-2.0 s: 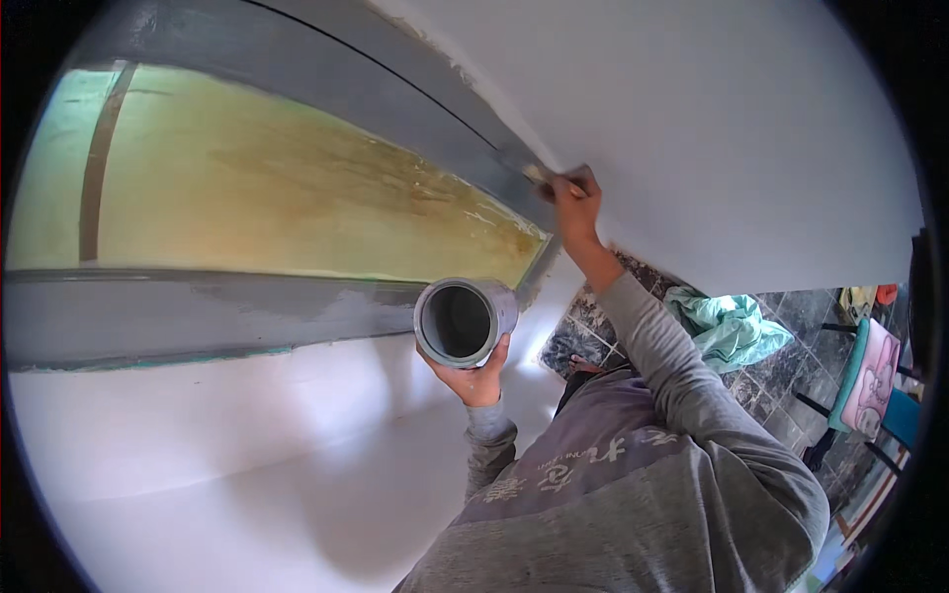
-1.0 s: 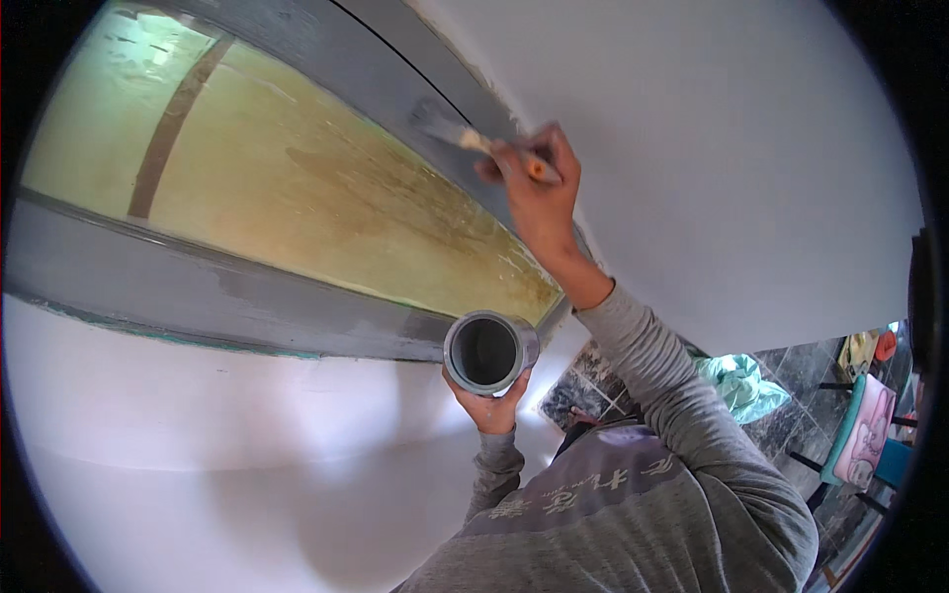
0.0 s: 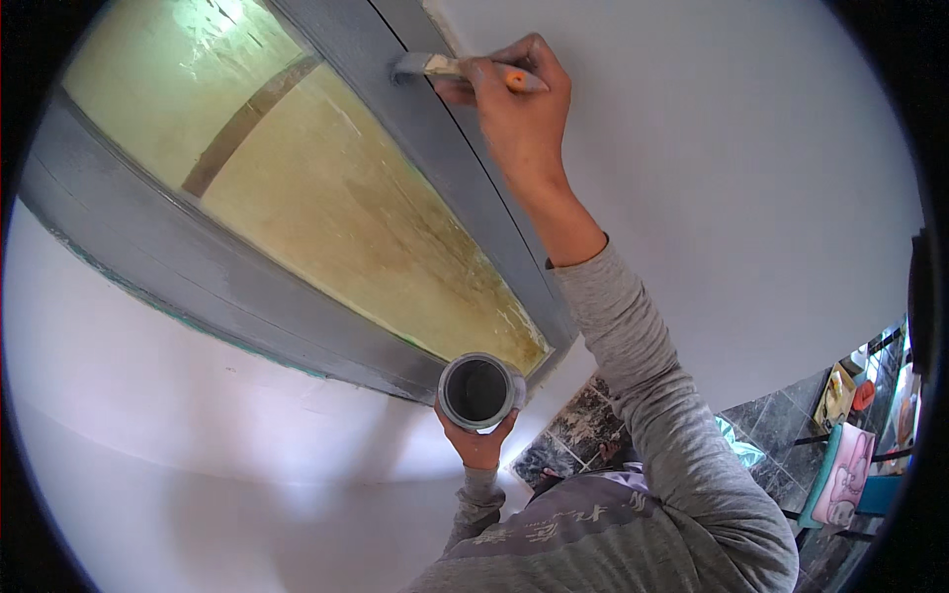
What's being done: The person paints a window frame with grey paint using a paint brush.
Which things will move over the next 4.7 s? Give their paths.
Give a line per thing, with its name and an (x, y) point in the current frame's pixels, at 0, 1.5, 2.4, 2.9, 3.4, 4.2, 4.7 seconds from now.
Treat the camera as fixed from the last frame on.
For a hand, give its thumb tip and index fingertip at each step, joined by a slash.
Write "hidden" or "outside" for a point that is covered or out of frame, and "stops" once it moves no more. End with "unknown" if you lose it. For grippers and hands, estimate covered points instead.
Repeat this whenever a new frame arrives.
grey paint can: (479, 391) (467, 388) (465, 395) (472, 405) (536, 403) (554, 402) (565, 401)
paint brush with wooden handle: (457, 68) (459, 36) (547, 257) (550, 261) (604, 371) (582, 418) (616, 366)
left hand: (513, 413)/(448, 383) (507, 409)/(436, 383) (499, 414)/(423, 389) (503, 425)/(432, 395) (556, 427)/(493, 388) unknown
right hand: (468, 59)/(494, 72) (490, 40)/(510, 53) (557, 262)/(566, 269) (556, 257)/(564, 264) (628, 364)/(632, 347) (608, 409)/(593, 409) (628, 356)/(633, 342)

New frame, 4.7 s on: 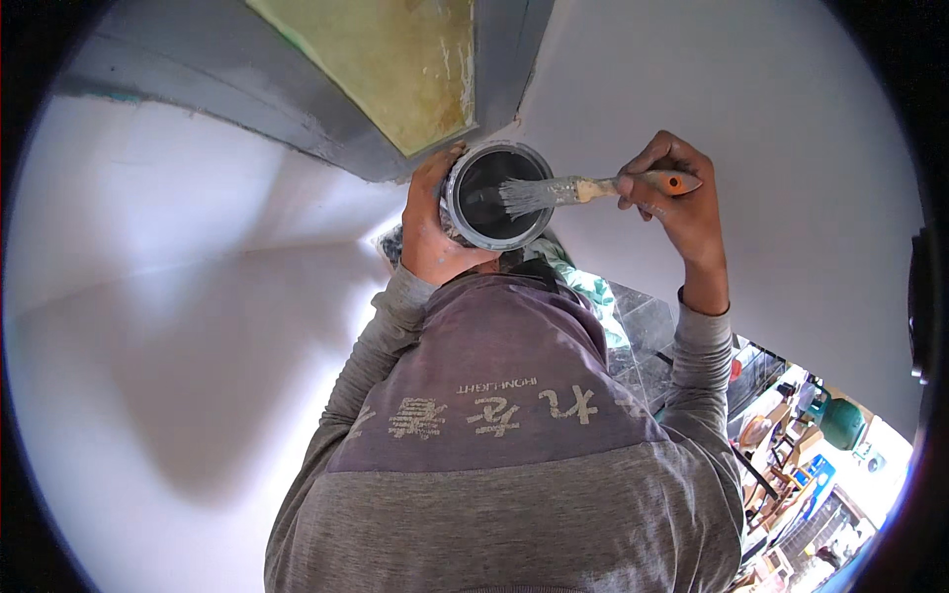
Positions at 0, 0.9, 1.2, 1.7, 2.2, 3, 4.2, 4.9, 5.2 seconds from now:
grey paint can: (495, 196) (429, 188) (408, 189) (390, 191) (390, 192) (386, 196) (379, 198) (372, 206) (361, 209)
paint brush with wooden handle: (593, 188) (534, 160) (495, 120) (490, 105) (491, 125) (486, 120) (494, 146) (491, 135) (492, 150)
left hand: (505, 245)/(455, 154) (459, 239)/(390, 152) (439, 239)/(368, 157) (417, 238)/(350, 156) (420, 240)/(347, 159) (418, 244)/(346, 162) (406, 245)/(335, 168) (396, 251)/(333, 180) (392, 257)/(310, 187)
right hand: (616, 186)/(630, 173) (548, 173)/(548, 175) (508, 129)/(509, 133) (502, 115)/(506, 126) (497, 131)/(501, 140) (492, 123)/(494, 134) (495, 145)/(501, 152) (491, 138)/(499, 145) (493, 149)/(498, 157)

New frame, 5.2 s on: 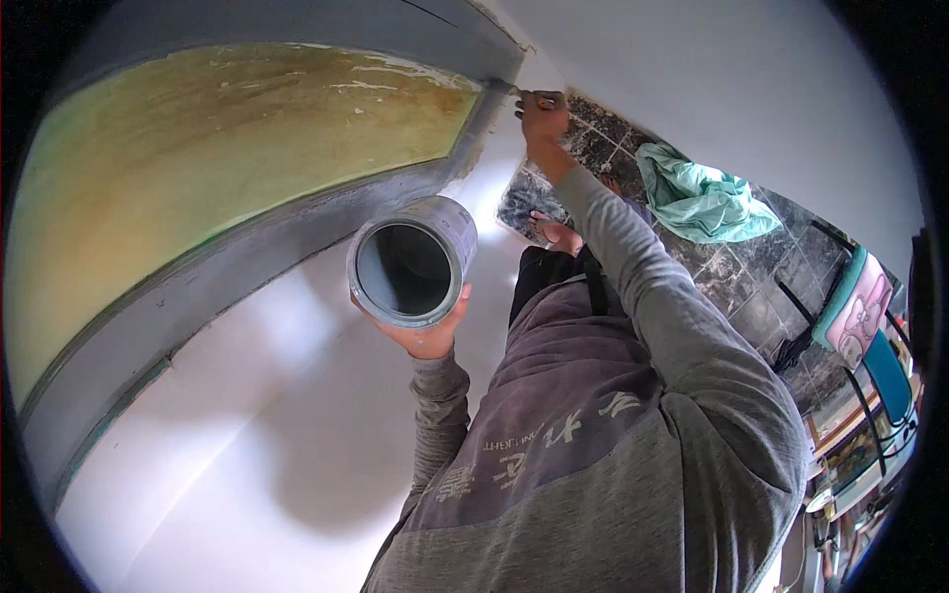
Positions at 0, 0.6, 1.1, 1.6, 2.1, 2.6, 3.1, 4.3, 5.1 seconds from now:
grey paint can: (411, 264) (411, 272) (402, 276) (410, 268) (409, 269) (413, 264) (406, 271) (611, 288) (613, 294)
paint brush with wooden handle: (522, 93) (484, 56) (504, 52) (481, 55) (519, 47) (505, 32) (544, 92) (693, 377) (664, 374)
left hand: (466, 291)/(355, 274) (461, 293)/(359, 280) (447, 296)/(355, 284) (465, 295)/(357, 274) (465, 292)/(356, 277) (469, 287)/(361, 271) (468, 286)/(354, 285) (654, 304)/(558, 277) (652, 308)/(541, 299)
right hand: (522, 91)/(533, 97) (495, 64)/(511, 64) (511, 57)/(523, 54) (500, 59)/(516, 59) (521, 50)/(534, 54) (522, 37)/(531, 42) (554, 89)/(561, 92) (721, 378)/(695, 368) (692, 369)/(670, 372)

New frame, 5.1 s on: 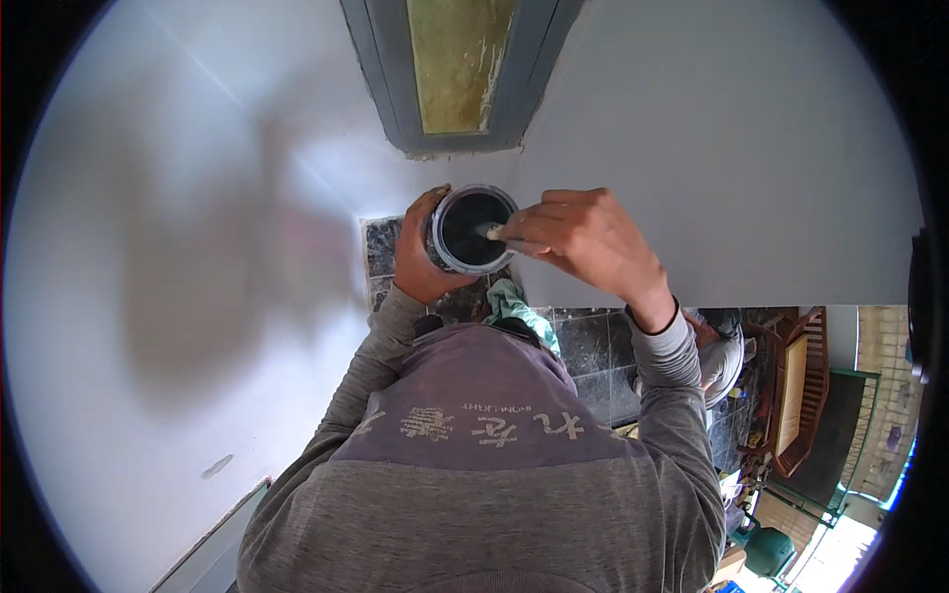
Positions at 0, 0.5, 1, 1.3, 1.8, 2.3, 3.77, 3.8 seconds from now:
grey paint can: (473, 230) (468, 227) (464, 229) (443, 235) (436, 242) (445, 201) (403, 186) (402, 185)
paint brush with wooden handle: (507, 236) (489, 237) (481, 245) (485, 259) (508, 264) (512, 230) (522, 169) (521, 166)
left hand: (481, 270)/(438, 189) (476, 271)/(433, 190) (471, 267)/(426, 188) (455, 271)/(412, 202) (446, 281)/(413, 207) (451, 240)/(424, 167) (411, 217)/(377, 165) (412, 217)/(379, 166)
right hand: (524, 249)/(515, 231) (508, 249)/(501, 238) (494, 251)/(479, 235) (499, 278)/(495, 256) (508, 289)/(521, 271) (519, 246)/(529, 238) (523, 173)/(525, 175) (525, 170)/(526, 172)

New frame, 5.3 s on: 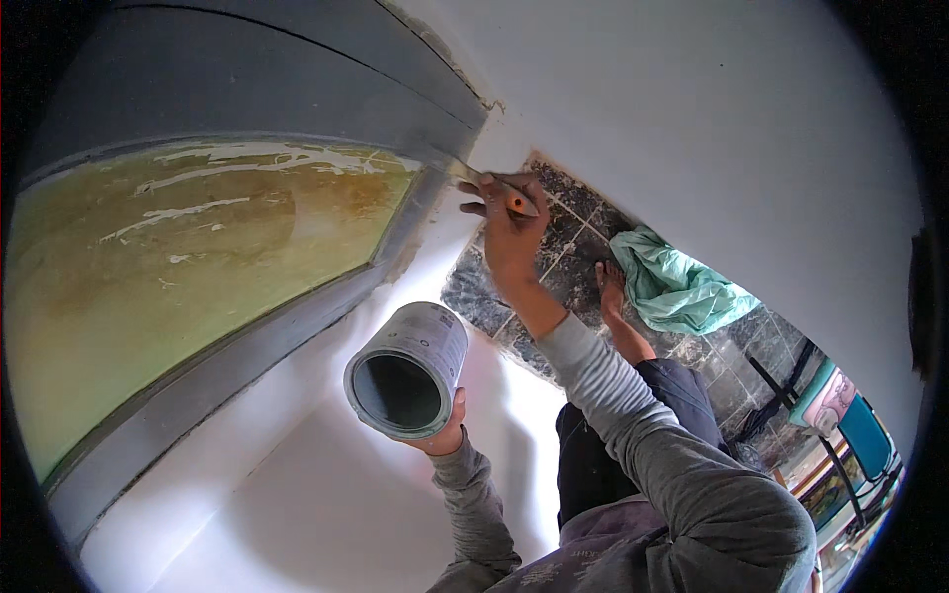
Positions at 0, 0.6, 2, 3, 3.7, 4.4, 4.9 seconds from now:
paint brush with wooden handle: (477, 176) (487, 181) (518, 142) (456, 93) (478, 165) (483, 170) (489, 165)
right hand: (480, 184)/(490, 178) (497, 180)/(504, 181) (529, 143)/(537, 145) (497, 113)/(512, 107) (491, 173)/(499, 173) (490, 176)/(495, 174) (498, 179)/(503, 175)

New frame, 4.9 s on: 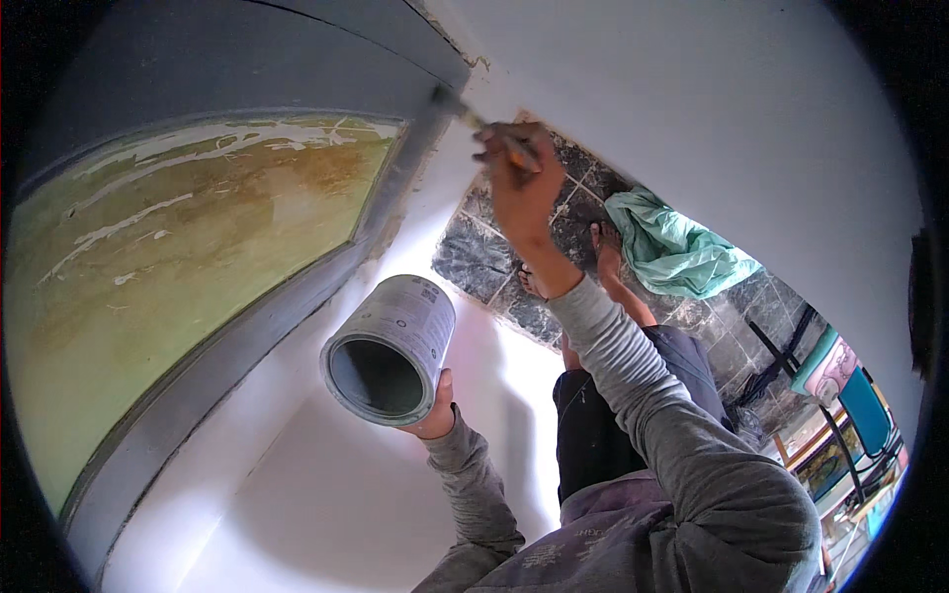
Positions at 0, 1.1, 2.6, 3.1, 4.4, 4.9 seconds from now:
grey paint can: (389, 353) (391, 347) (400, 359) (382, 413) (313, 517) outside
paint brush with wooden handle: (479, 123) (493, 139) (459, 123) (317, 34) hidden outside
left hand: (443, 367)/(350, 370) (445, 365)/(353, 366) (453, 373)/(358, 376) (455, 428)/(337, 408) (479, 542)/(192, 480) (520, 581)/outside
right hand: (490, 138)/(495, 133) (500, 135)/(503, 135) (476, 122)/(478, 123) (334, 21)/(370, 31) unknown

